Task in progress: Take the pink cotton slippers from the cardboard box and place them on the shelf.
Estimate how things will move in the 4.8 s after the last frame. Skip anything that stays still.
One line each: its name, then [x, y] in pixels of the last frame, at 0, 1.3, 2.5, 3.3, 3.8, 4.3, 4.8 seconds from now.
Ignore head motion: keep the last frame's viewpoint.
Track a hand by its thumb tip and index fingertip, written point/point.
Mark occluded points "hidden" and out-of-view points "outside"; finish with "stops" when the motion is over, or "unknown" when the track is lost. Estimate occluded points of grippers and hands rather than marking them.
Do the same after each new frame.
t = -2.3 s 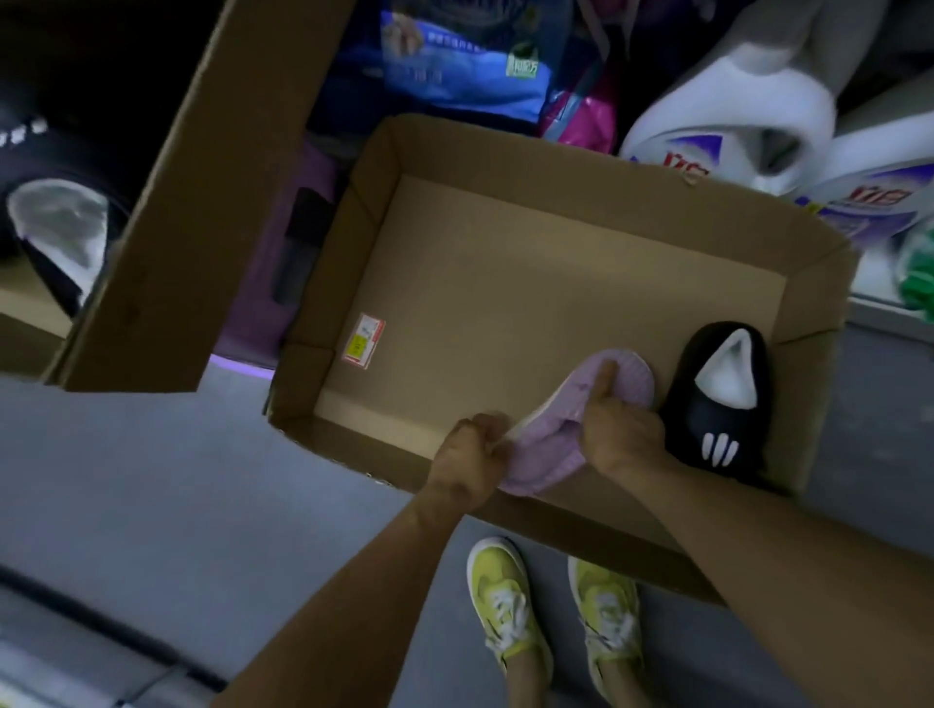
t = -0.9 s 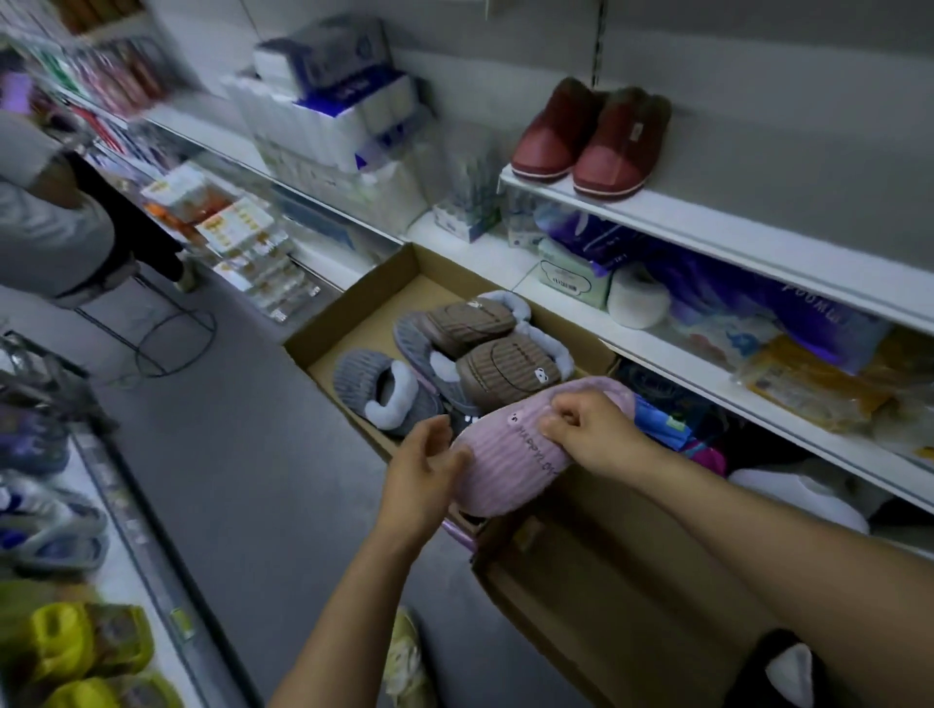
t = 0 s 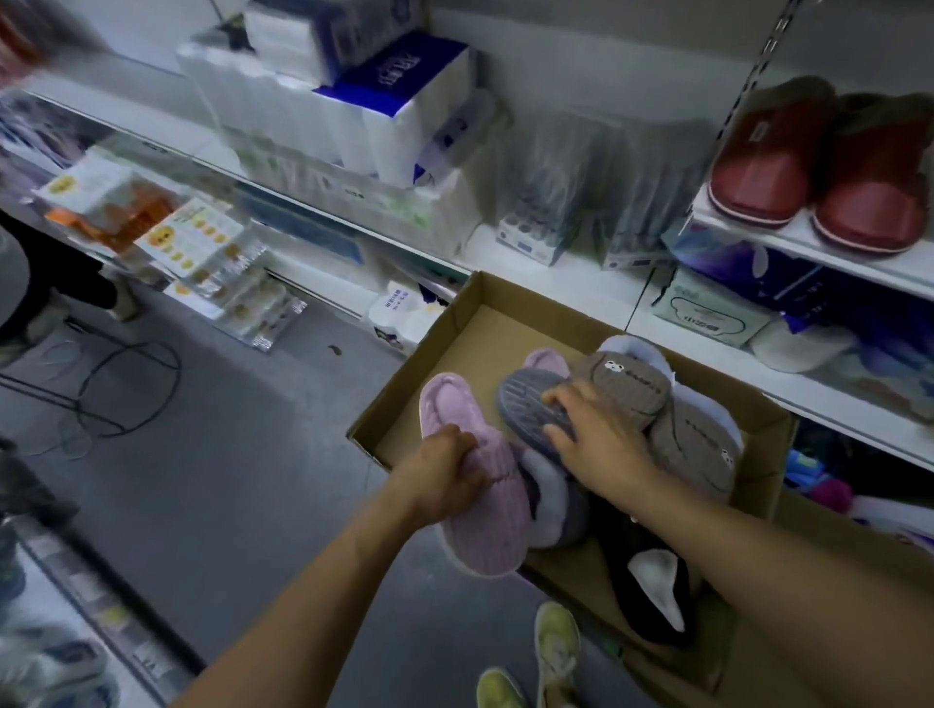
pink cotton slipper: [474, 474] [467, 456] [474, 394] [597, 397] [831, 440] outside outside
pink cotton slipper: [546, 363] [535, 359] [616, 396] [731, 451] outside outside outside
gray cotton slipper: [543, 413] [590, 450] stops
left hand: [488, 465]/[475, 466] [470, 429]/[453, 439] [480, 383]/[475, 391] [606, 385]/[602, 391] [894, 417]/[885, 419] outside outside
right hand: [544, 423]/[544, 398] [521, 384]/[529, 384] [604, 380]/[590, 356] [730, 416]/[786, 431] outside outside outside

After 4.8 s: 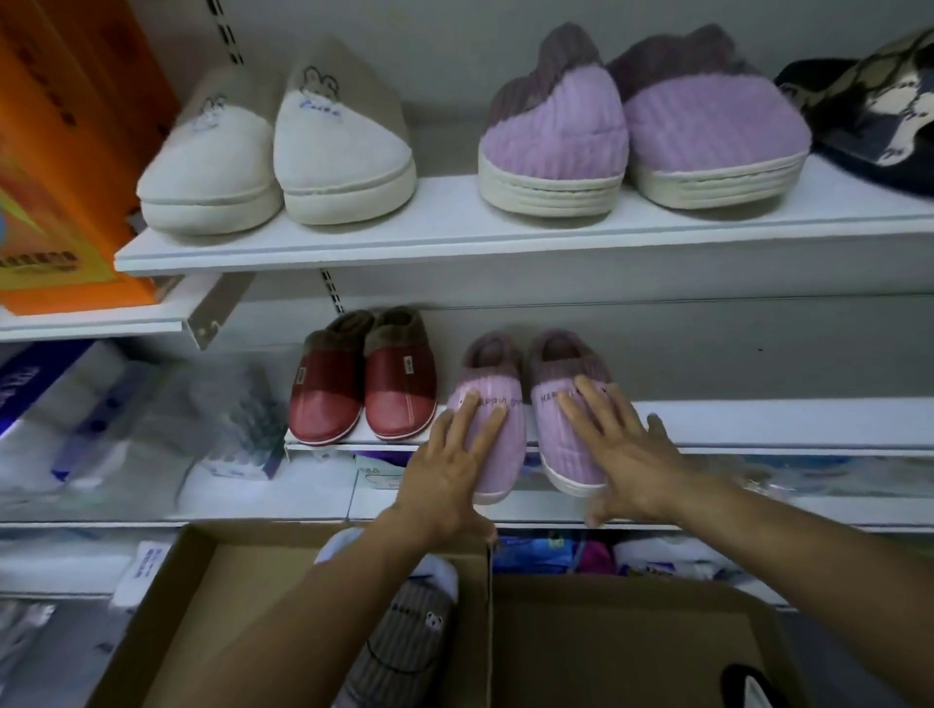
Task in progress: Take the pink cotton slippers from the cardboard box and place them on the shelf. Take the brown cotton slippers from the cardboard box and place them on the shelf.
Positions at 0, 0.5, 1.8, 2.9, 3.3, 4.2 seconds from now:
pink cotton slipper: [486, 416] [489, 376] stops
pink cotton slipper: [572, 412] [560, 373] stops
brown cotton slipper: [340, 552] hidden [342, 600] [313, 649] outside outside
brown cotton slipper: [406, 631] [406, 631] [387, 644] [389, 687] outside outside
left hand: [497, 530]/[501, 407] [497, 447]/[491, 364] [299, 599]/[306, 576] [303, 633]/[296, 632] outside outside
right hand: [585, 518]/[565, 391] [565, 446]/[553, 366] [396, 620]/[398, 615] [391, 636]/[407, 650] outside outside

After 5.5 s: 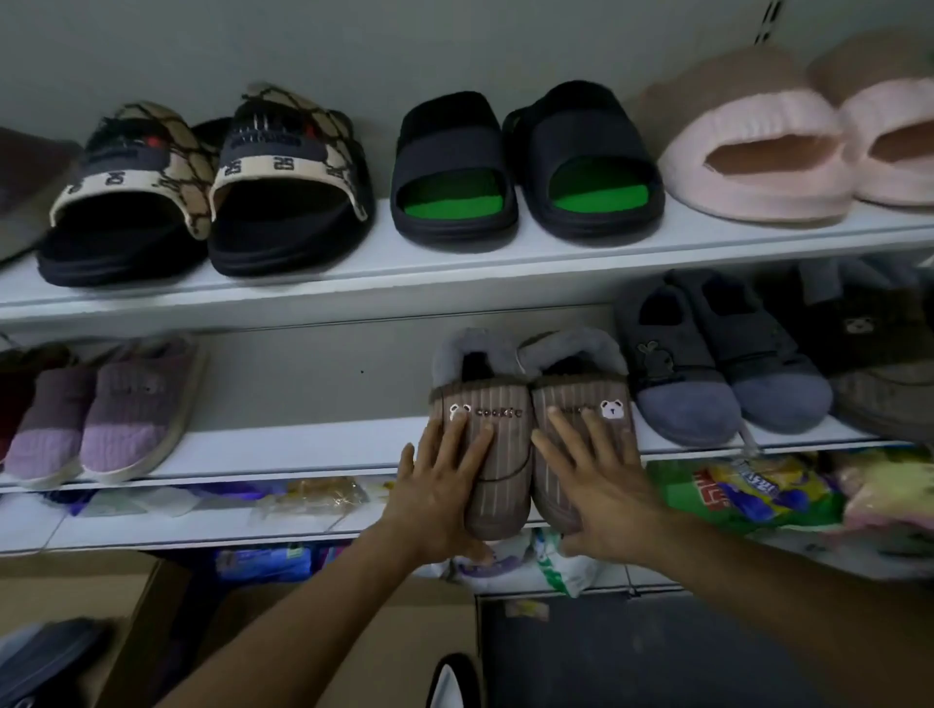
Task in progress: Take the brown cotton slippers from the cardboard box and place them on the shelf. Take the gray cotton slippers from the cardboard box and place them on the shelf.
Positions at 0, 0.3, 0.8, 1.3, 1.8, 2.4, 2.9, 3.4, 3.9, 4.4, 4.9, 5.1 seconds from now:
brown cotton slipper: [483, 431] [479, 390] [482, 372] stops
brown cotton slipper: [584, 426] [579, 381] [577, 365] stops
gray cotton slipper: [47, 657] [47, 657] [47, 657] [47, 657] [47, 657] [8, 681] [94, 660] [74, 658] [57, 662] [61, 674] [18, 669] [3, 662]
left hand: [500, 562]/[488, 426] [478, 486]/[483, 384] [488, 433]/[462, 376] [238, 617]/[237, 568] outside outside outside outside outside outside outside outside
right hand: [551, 542]/[535, 425] [566, 475]/[553, 379] [553, 428]/[543, 367] [339, 558]/[314, 513] outside outside outside outside outside outside outside outside

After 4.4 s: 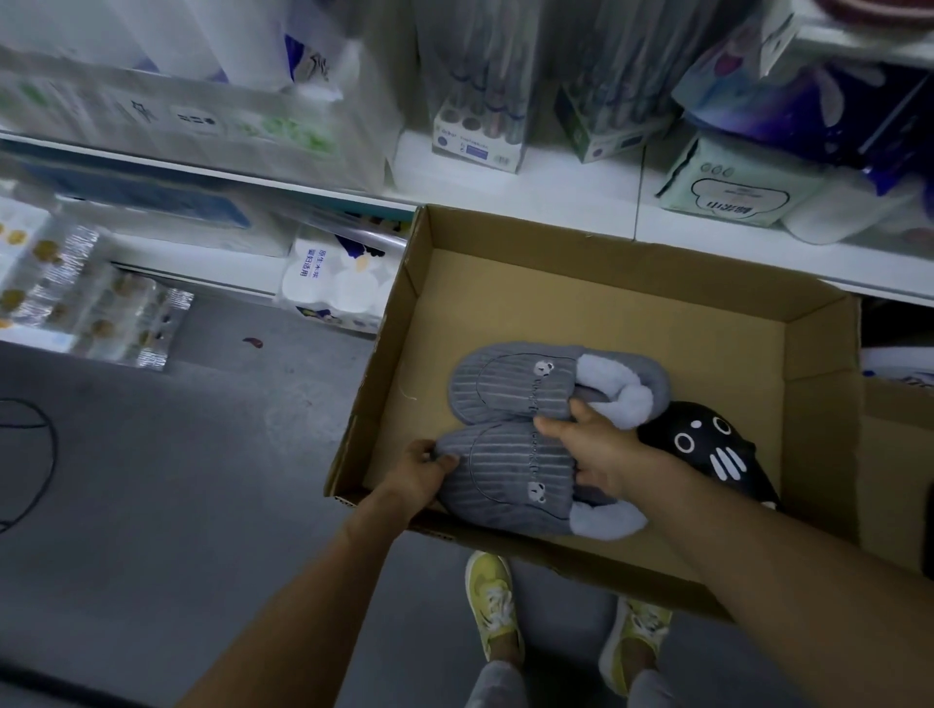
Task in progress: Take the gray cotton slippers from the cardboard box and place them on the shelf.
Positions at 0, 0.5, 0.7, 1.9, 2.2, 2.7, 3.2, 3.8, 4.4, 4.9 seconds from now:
gray cotton slipper: [555, 385] [573, 375] [654, 376] hidden hidden hidden hidden outside hidden hidden
gray cotton slipper: [537, 479] [569, 497] [682, 534] hidden hidden hidden hidden outside hidden hidden
left hand: [456, 450]/[440, 442] [461, 376]/[465, 379] [604, 367]/[599, 364] unknown
right hand: [532, 416]/[539, 403] [609, 396]/[599, 408] [757, 403]/[742, 420] unknown

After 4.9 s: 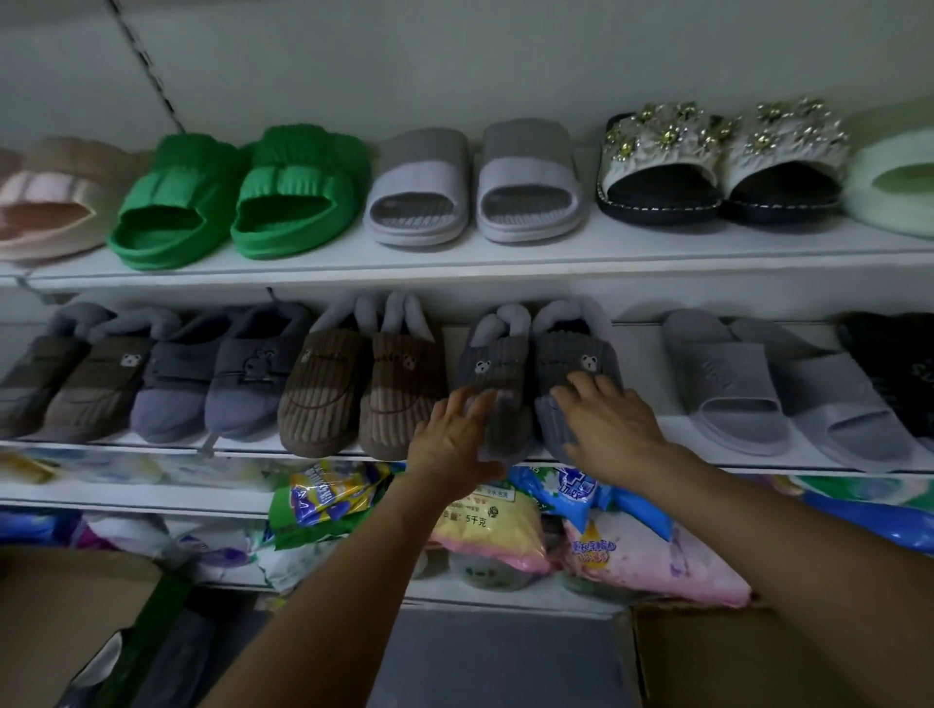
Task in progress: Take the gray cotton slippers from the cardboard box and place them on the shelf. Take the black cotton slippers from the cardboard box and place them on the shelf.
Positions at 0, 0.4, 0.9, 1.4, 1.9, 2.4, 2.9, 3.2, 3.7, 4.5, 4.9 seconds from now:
gray cotton slipper: [492, 380] [467, 381] hidden hidden hidden hidden hidden hidden hidden hidden hidden
gray cotton slipper: [578, 377] [567, 413] hidden hidden hidden hidden hidden hidden hidden hidden hidden
black cat-face slipper: [91, 674] [91, 674] [91, 674] [91, 674] [91, 674] [91, 674] [78, 700] [1, 704] outside outside outside
left hand: [502, 470]/[494, 388] [302, 506]/[270, 444] outside outside outside outside outside outside outside outside outside
right hand: [564, 440]/[555, 388] [395, 449]/[377, 405] outside outside outside outside/[4, 702] [58, 701]/[77, 693] outside outside outside outside

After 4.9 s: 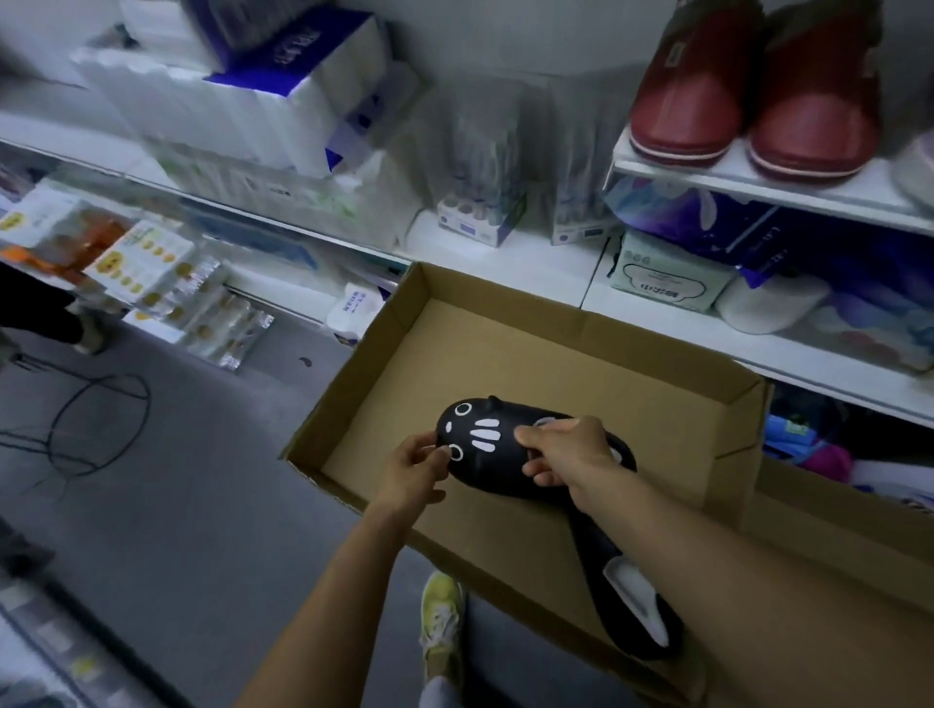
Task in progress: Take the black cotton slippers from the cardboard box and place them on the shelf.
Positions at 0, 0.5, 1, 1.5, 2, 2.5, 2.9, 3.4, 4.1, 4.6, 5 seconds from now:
black cat-face slipper: [528, 450] [494, 408] [503, 412] [503, 412] [503, 412] [503, 412] [500, 413] [517, 425] outside outside outside
black cat-face slipper: [625, 577] [625, 577] [625, 577] [610, 545] [602, 547] [411, 383] [428, 391] [447, 395] [847, 691] outside outside
left hand: [445, 446]/[446, 436] [422, 422]/[424, 411] [476, 433]/[488, 420] [559, 563]/[568, 559] [593, 551]/[604, 541] [424, 388]/[426, 370] [428, 382]/[442, 371] [450, 391]/[464, 385] outside unknown
right hand: [517, 433]/[528, 433] [494, 394]/[493, 396] [578, 419]/[566, 408] [670, 534]/[649, 525] [730, 481]/[711, 475] [527, 409]/[521, 411] [493, 394]/[503, 400] [503, 404]/[527, 420] outside unknown

